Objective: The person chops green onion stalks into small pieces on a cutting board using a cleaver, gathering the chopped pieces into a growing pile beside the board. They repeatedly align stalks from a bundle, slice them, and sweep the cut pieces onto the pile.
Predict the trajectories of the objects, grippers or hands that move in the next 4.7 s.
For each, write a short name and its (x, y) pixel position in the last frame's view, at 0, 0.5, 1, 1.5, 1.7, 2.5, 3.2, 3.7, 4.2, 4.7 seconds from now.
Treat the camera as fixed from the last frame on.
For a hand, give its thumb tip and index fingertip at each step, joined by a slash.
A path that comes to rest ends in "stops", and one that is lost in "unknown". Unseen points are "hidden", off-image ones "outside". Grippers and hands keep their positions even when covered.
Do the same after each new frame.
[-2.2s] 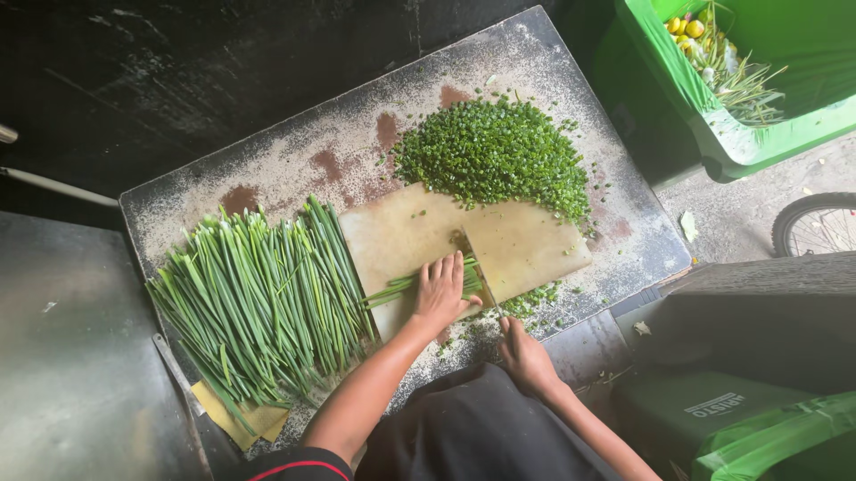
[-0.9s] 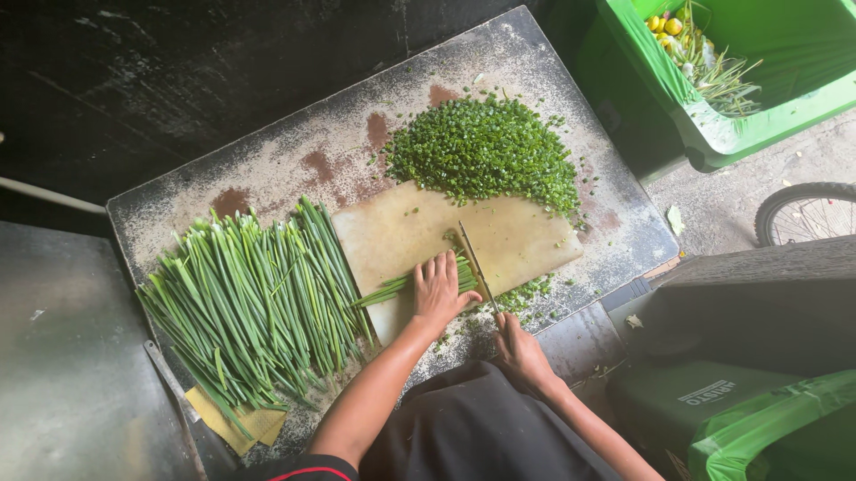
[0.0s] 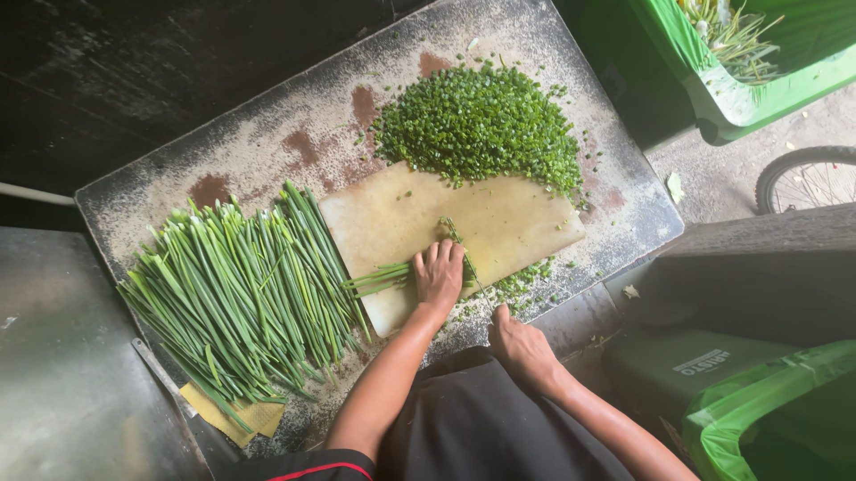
cleaver with wooden handle: (473, 274) (477, 272) (478, 289) (460, 262) (469, 256) (465, 278) (469, 293) (453, 278) (462, 292) (450, 279)
left hand: (456, 259)/(457, 249) (457, 261)/(459, 251) (457, 261)/(459, 252) (457, 261)/(457, 254) (447, 257)/(446, 248) (450, 264)/(452, 253) (449, 261)/(449, 253) (442, 267)/(443, 259) stops
right hand: (496, 340)/(508, 329) (499, 328)/(511, 324) (491, 334)/(505, 328) (475, 319)/(487, 312) (485, 318)/(497, 318) (478, 330)/(492, 325) (480, 334)/(493, 327) (478, 340)/(489, 341) (475, 343)/(486, 336) (468, 341)/(479, 332)

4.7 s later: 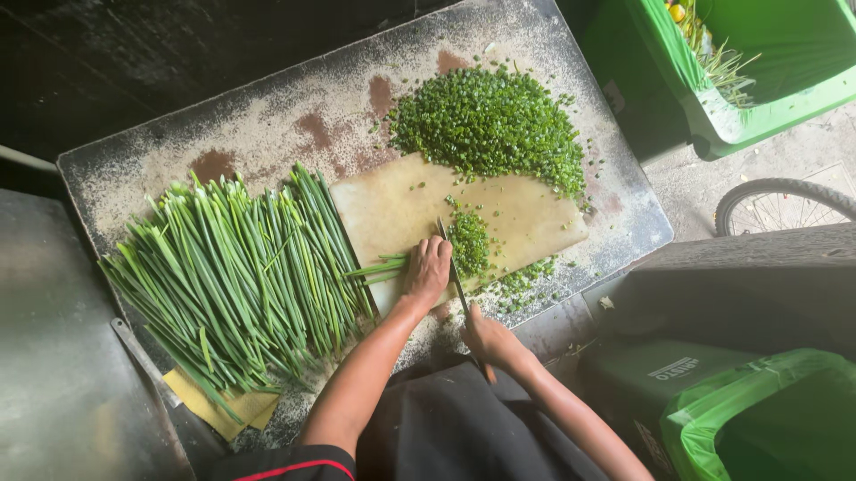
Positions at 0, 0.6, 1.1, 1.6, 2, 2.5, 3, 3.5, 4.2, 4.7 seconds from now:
cleaver with wooden handle: (455, 271) (457, 287) (442, 256) (446, 259) (446, 284) (433, 258) (438, 264) (429, 266) (421, 266) (432, 288)
small bunch of green onion stalks: (404, 265) (393, 266) (393, 267) (390, 272) (387, 272) (389, 272) (381, 275) (378, 274) (378, 273) (370, 276)
left hand: (445, 254)/(448, 247) (433, 253)/(438, 247) (437, 260)/(439, 252) (430, 252)/(432, 247) (427, 259)/(430, 251) (428, 261)/(430, 254) (421, 253)/(422, 247) (415, 260)/(422, 251) (415, 259)/(418, 254) (402, 263)/(410, 255)
right hand: (470, 333)/(481, 325) (463, 340)/(479, 332) (460, 318)/(473, 315) (456, 320)/(468, 315) (454, 338)/(470, 330) (452, 323)/(460, 319) (444, 322)/(457, 317) (451, 331)/(464, 323) (437, 327)/(451, 319) (447, 346)/(461, 339)

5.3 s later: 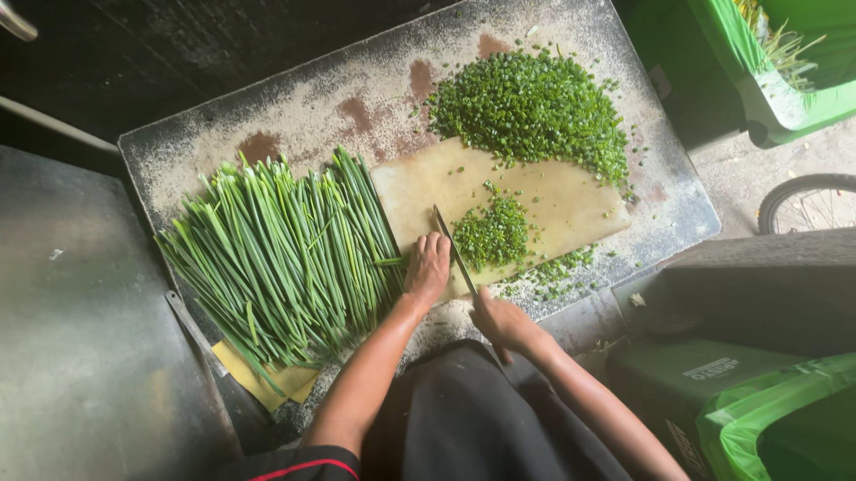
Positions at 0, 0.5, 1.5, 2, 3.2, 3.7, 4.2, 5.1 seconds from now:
cleaver with wooden handle: (456, 255) (465, 256) (459, 272) (459, 269) (454, 274) (456, 276) (441, 255) (504, 256)
small bunch of green onion stalks: (408, 262) (412, 262) (427, 260) (426, 263) (429, 266) (428, 263) (424, 263) (454, 272)
left hand: (442, 252)/(445, 242) (443, 253)/(436, 247) (441, 263)/(442, 256) (439, 260)/(440, 261) (434, 266)/(442, 267) (437, 265)/(440, 268) (440, 265)/(437, 263) (482, 270)/(476, 267)
right hand: (479, 322)/(491, 319) (477, 317)/(490, 305) (485, 331)/(498, 332) (485, 324)/(494, 318) (485, 328)/(498, 324) (483, 325)/(491, 312) (471, 312)/(482, 304) (508, 318)/(522, 315)

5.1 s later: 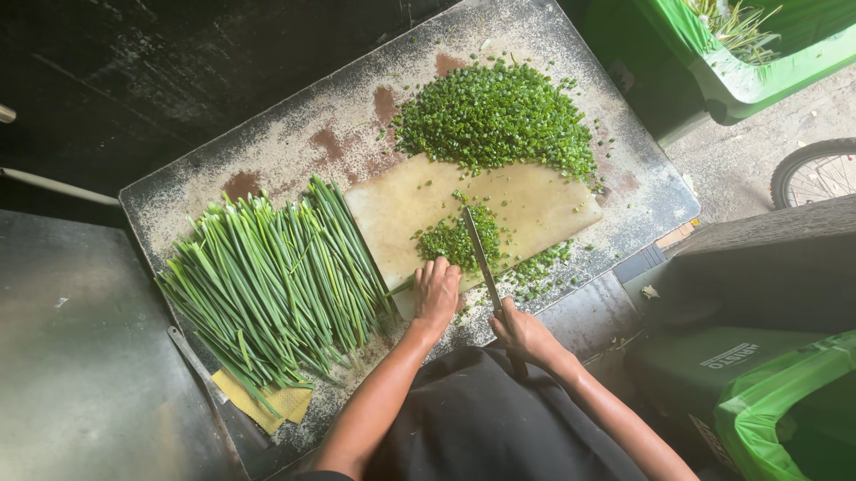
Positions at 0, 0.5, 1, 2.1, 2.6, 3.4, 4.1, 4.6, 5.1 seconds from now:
cleaver with wooden handle: (481, 261) (461, 271) (456, 288) (438, 276) (461, 245) (442, 239) (445, 219) (448, 193) (454, 189)
small bunch of green onion stalks: (435, 282) (414, 276) (418, 270) (414, 272) hidden hidden hidden hidden (449, 240)
small heap of chopped green onion: (461, 238) (461, 238) (461, 238) (461, 238) (477, 231) (472, 215) (486, 166) hidden hidden
left hand: (462, 276)/(457, 274) (432, 276)/(427, 274) (421, 272)/(427, 266) (425, 271)/(425, 271) (424, 275)/(422, 273) (424, 282)/(428, 270) (452, 269)/(457, 258) (473, 240)/(465, 229) (376, 221)/(345, 205)
right hand: (492, 321)/(506, 317) (481, 329)/(495, 322) (489, 336)/(502, 328) (473, 325)/(481, 311) (486, 298)/(496, 293) (502, 264)/(499, 251) (507, 244)/(501, 227) (502, 220)/(501, 205) (503, 218)/(508, 202)

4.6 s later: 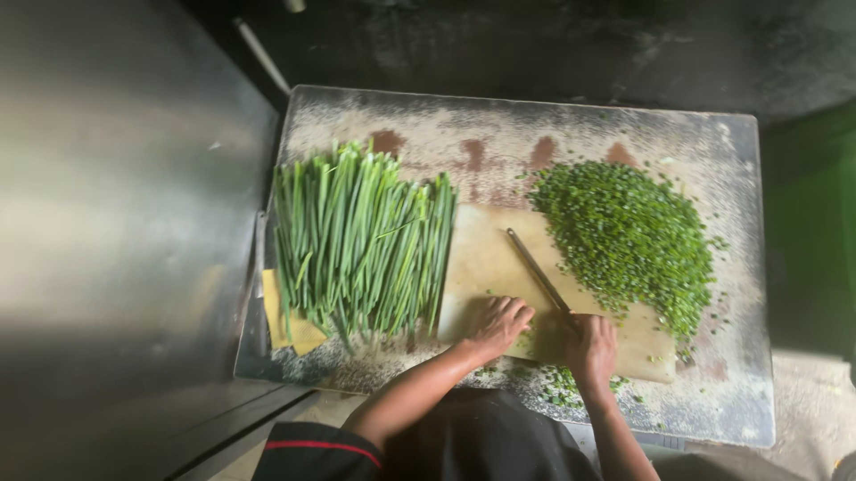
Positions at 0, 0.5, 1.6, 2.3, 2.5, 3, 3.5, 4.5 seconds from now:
cleaver with wooden handle: (538, 273) (544, 271) (539, 271) (542, 272) (543, 271) (542, 271) (543, 271) (584, 351)
thick bunch of green onion stalks: (428, 257) (427, 249) (430, 248) (434, 245) (436, 247) (437, 248) (399, 240) (475, 303)
left hand: (530, 327)/(530, 312) (462, 252)/(447, 222) (449, 236)/(417, 209) (454, 227)/(422, 209) (456, 227)/(427, 210) (456, 225)/(429, 208) (418, 214)/(402, 205) (513, 354)/(526, 293)
right hand: (569, 329)/(577, 317) (570, 327)/(584, 317) (566, 328)/(581, 323) (566, 327)/(581, 320) (568, 328)/(583, 321) (568, 327)/(583, 319) (567, 326)/(581, 318) (576, 411)/(564, 404)

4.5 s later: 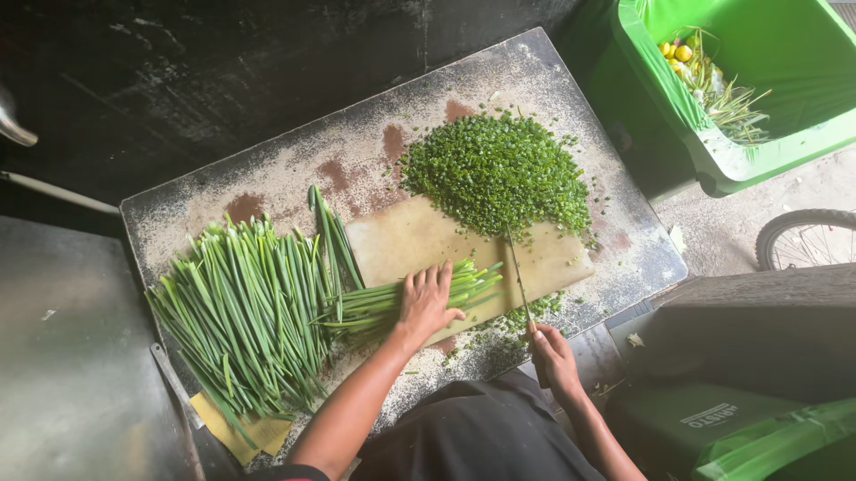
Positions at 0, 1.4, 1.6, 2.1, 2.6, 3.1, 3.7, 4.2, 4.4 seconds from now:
cleaver with wooden handle: (519, 281) (402, 256) (390, 270) (408, 257) (479, 238) (531, 277) (508, 293) (514, 291) (516, 290)
thick bunch of green onion stalks: (408, 297) (426, 300) (423, 302) (421, 299) (416, 301) (416, 298) (413, 301) (420, 297) (423, 293)
left hand: (465, 319)/(447, 262) (479, 301)/(450, 261) (480, 302)/(450, 262) (479, 300)/(448, 261) (474, 301)/(449, 263) (475, 303)/(450, 256) (475, 319)/(452, 257) (490, 301)/(466, 258) (502, 302)/(469, 248)
right hand: (539, 333)/(529, 333) (456, 249)/(441, 237) (445, 259)/(428, 248) (464, 259)/(453, 242) (532, 287)/(534, 267) (546, 330)/(549, 313) (539, 349)/(537, 332) stops

